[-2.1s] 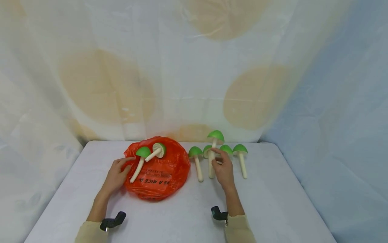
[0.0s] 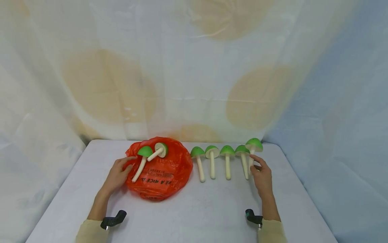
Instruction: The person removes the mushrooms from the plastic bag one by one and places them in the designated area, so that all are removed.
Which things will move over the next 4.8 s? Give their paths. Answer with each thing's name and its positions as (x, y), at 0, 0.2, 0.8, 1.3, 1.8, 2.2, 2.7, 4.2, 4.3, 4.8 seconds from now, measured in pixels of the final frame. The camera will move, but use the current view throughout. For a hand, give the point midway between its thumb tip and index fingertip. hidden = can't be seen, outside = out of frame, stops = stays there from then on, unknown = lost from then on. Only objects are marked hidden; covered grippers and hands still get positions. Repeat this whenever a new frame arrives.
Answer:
green-capped toy mushroom: (253, 150) (257, 151) (257, 153) (258, 155) (257, 156) (256, 156) (257, 157) (255, 154) stops
right hand: (251, 160) (255, 161) (260, 162) (260, 162) (262, 163) (261, 163) (261, 163) (255, 150) (251, 149) (210, 150)

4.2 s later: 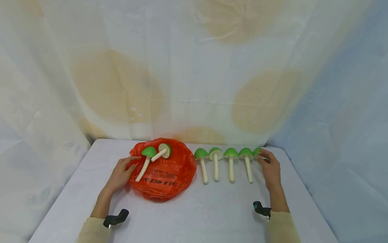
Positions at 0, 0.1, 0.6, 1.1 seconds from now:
right hand: (259, 153) (255, 152) (214, 152) (189, 158)

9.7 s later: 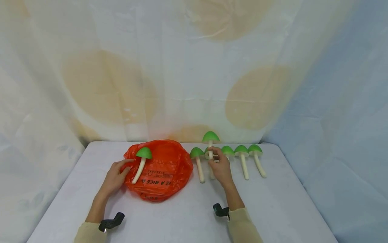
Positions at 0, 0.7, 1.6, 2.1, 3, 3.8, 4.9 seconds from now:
green-capped toy mushroom: (210, 143) (226, 143) (249, 145) (263, 146) (274, 153) (272, 154) (269, 155)
right hand: (210, 155) (224, 155) (249, 156) (262, 156) (273, 162) (275, 166) (276, 165)

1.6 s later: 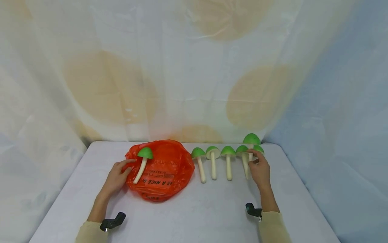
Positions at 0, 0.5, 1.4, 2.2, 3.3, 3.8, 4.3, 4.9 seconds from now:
green-capped toy mushroom: (251, 145) (265, 146) (276, 153) (273, 154) (271, 155) (273, 154) stops
right hand: (251, 156) (264, 157) (275, 162) (277, 166) (278, 166) (277, 164) (279, 160) (275, 163)

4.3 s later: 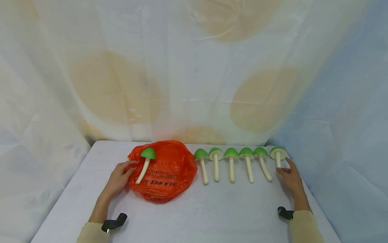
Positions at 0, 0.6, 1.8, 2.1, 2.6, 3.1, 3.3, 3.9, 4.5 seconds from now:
right hand: (283, 163) (279, 166) (281, 169) (281, 169) (282, 168) (273, 159) (262, 154) (232, 151) (205, 150)

